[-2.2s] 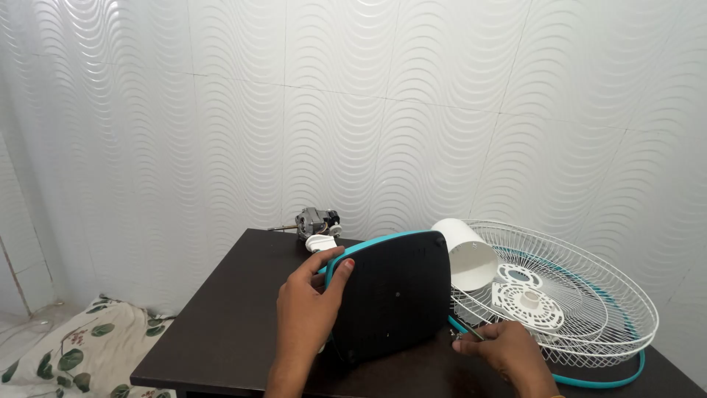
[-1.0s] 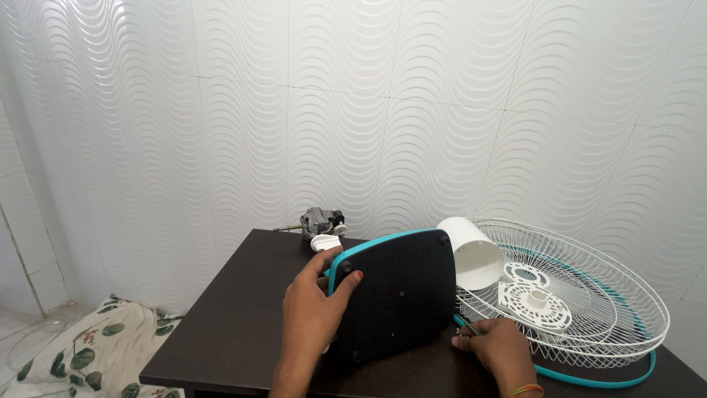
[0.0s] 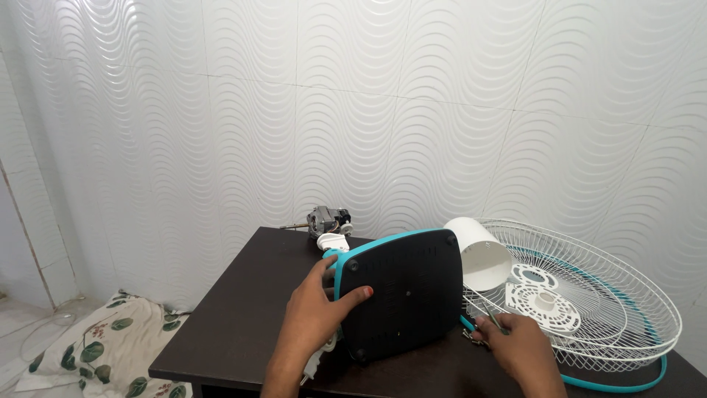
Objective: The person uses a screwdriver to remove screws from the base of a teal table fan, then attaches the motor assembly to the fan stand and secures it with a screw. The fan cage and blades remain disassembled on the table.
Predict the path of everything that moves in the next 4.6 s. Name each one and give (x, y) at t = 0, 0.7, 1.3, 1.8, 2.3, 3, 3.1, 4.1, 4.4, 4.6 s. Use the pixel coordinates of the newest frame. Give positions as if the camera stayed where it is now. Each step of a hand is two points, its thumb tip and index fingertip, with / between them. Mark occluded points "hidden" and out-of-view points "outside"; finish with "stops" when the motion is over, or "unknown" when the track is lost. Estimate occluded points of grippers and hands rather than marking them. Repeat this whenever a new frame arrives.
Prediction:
green-handled screwdriver: (493, 318) (423, 321) (455, 327) (453, 327) (428, 328) (406, 327) (407, 326) (422, 325) stops
small black rubber foot with screw: hidden (403, 329) (436, 333) (435, 333) (403, 334) (390, 337) (391, 335) (391, 321) stops
left hand: (372, 291)/(331, 258) (368, 334)/(345, 299) (373, 287)/(342, 246) (364, 284)/(350, 261) (400, 344)/(395, 322) (386, 339)/(386, 327) (386, 340)/(386, 327) (391, 334)/(390, 324) (389, 334)/(389, 324) (385, 330)/(377, 318)
right hand: (478, 319)/(485, 333) (410, 320)/(400, 324) (440, 325)/(434, 341) (443, 325)/(431, 337) (415, 328)/(402, 338) (396, 328)/(386, 341) (399, 328)/(388, 339) (400, 328)/(397, 316) stops

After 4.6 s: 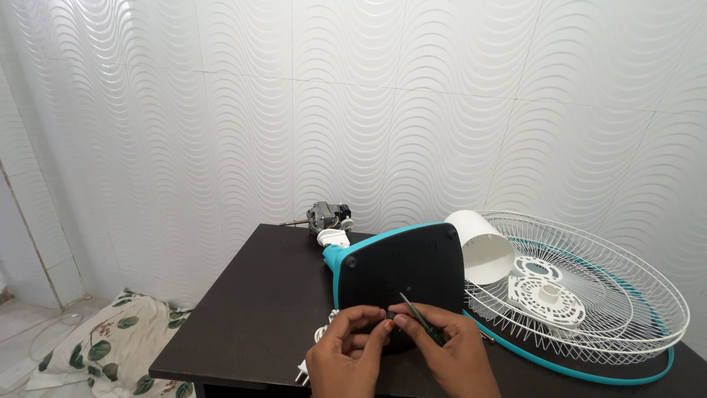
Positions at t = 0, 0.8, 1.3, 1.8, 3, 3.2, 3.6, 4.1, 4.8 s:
teal fan stand with black base: (400, 286) (400, 286) (398, 292) (387, 287) (370, 289) (371, 291) (370, 301) stops
green-handled screwdriver: (421, 318) (367, 255) (352, 248) (362, 216) hidden hidden (446, 310) (472, 333) (385, 259)
small black rubber foot with screw: (390, 315) (317, 301) (302, 301) (251, 307) (290, 313) (289, 303) (295, 289) (309, 283) (326, 252)
left hand: (385, 322)/(377, 310) (313, 307)/(309, 297) (299, 305)/(296, 300) (254, 316)/(244, 308) (290, 322)/(286, 311) (285, 314)/(282, 300) (293, 297)/(290, 285) (309, 290)/(304, 280) (327, 257)/(327, 245)
right hand: (403, 323)/(396, 308) (359, 300)/(340, 228) (357, 293)/(348, 247) (346, 254)/(349, 224) (442, 246)/(455, 274) (446, 270)/(451, 295) (440, 311)/(430, 343) (452, 328)/(469, 349) (385, 266)/(386, 267)

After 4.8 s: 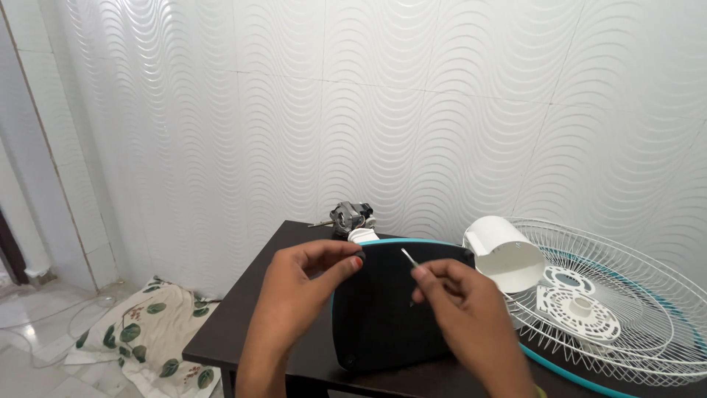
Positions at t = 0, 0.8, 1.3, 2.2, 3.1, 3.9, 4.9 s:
green-handled screwdriver: (416, 265) (380, 269) (381, 270) (383, 265) stops
left hand: (361, 260)/(360, 248) (357, 271)/(356, 263) (353, 252)/(339, 234) (348, 257)/(357, 235) (347, 257)/(355, 239) (358, 261)/(358, 238) (361, 262)/(361, 236)
right hand: (417, 273)/(416, 274) (369, 273)/(364, 265) (368, 270)/(362, 266) (374, 269)/(370, 256) (366, 267)/(363, 252) (370, 264)/(371, 253) (371, 263)/(369, 257)

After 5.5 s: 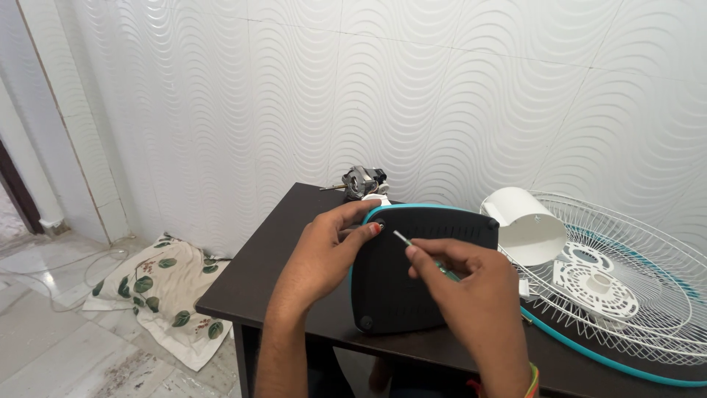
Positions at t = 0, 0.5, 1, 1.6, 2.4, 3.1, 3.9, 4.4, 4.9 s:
green-handled screwdriver: (425, 256) (421, 258) (423, 258) (427, 256) (424, 238) (427, 253) (428, 242) (425, 245) (423, 245)
left hand: (379, 225)/(380, 204) (382, 228)/(382, 205) (381, 231)/(381, 209) (384, 239)/(399, 217) (381, 236)/(392, 228) (385, 237)/(394, 218) (384, 234)/(390, 229) (388, 240)/(395, 222) (387, 240)/(390, 240)
right hand: (415, 254)/(415, 245) (403, 250)/(406, 237) (402, 250)/(405, 236) (422, 255)/(422, 238) (431, 247)/(426, 223) (413, 241)/(429, 250) (441, 262)/(447, 243) (431, 242)/(439, 260) (426, 241)/(437, 256)

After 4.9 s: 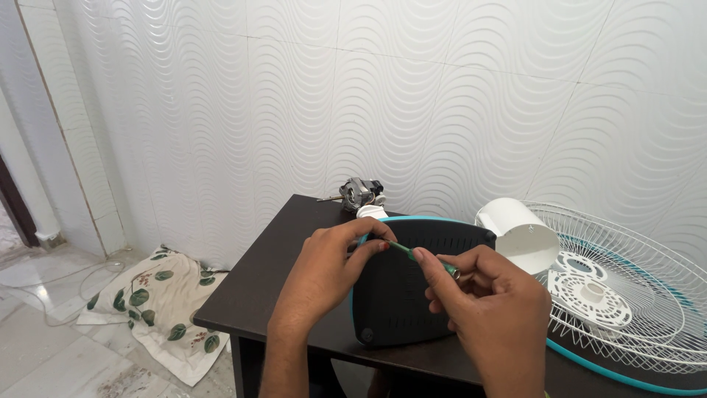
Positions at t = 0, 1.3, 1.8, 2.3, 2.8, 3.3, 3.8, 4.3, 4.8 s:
left hand: (384, 252)/(388, 251) (387, 255)/(388, 253) (395, 259)/(396, 239) (390, 251)/(398, 247) (391, 258)/(398, 245) (392, 250)/(398, 246) (389, 261)/(392, 239) (395, 259)/(397, 235) (387, 253)/(390, 252)
right hand: (422, 253)/(434, 268) (438, 272)/(443, 272) (450, 285)/(446, 275) (445, 268)/(449, 275) (444, 278)/(450, 282) (448, 290)/(451, 264) (452, 284)/(448, 259) (445, 288)/(446, 286) (440, 259)/(442, 295)

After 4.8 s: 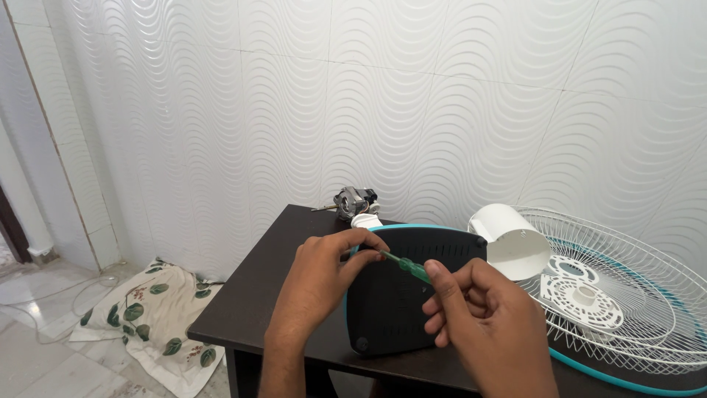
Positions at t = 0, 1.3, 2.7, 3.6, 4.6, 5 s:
green-handled screwdriver: (413, 268) (419, 267) (420, 276) (429, 287) (388, 272) (413, 282)
left hand: (379, 259)/(383, 258) (381, 262)/(383, 249) (388, 270)/(391, 249) (395, 261)/(395, 245) (401, 268)/(379, 242) (401, 272)/(379, 247)
right hand: (430, 265)/(434, 300) (437, 257)/(439, 290) (425, 271)/(433, 295) (403, 284)/(418, 258) (393, 290)/(394, 269) (397, 275)/(401, 271)

